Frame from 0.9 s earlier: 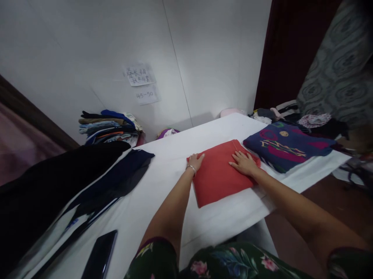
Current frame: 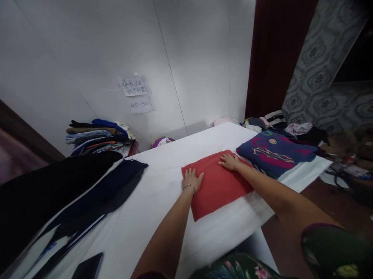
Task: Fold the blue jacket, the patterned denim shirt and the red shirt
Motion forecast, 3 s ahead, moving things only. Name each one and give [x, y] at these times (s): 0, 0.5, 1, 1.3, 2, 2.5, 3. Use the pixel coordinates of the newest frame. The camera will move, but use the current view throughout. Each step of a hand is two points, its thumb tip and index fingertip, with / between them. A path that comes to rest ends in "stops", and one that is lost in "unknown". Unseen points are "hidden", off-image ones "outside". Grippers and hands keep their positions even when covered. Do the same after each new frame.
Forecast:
left hand: [203, 173]/[195, 169] [196, 175]/[188, 172] [195, 175]/[194, 176] [189, 183]/[189, 182] [185, 179]/[179, 175] [185, 173]/[184, 174] [183, 172]/[183, 175]
right hand: [218, 164]/[219, 159] [233, 173]/[232, 165] [247, 174]/[248, 166] [244, 177]/[242, 170] [237, 174]/[233, 170] [213, 175]/[215, 167] [210, 163]/[211, 157]

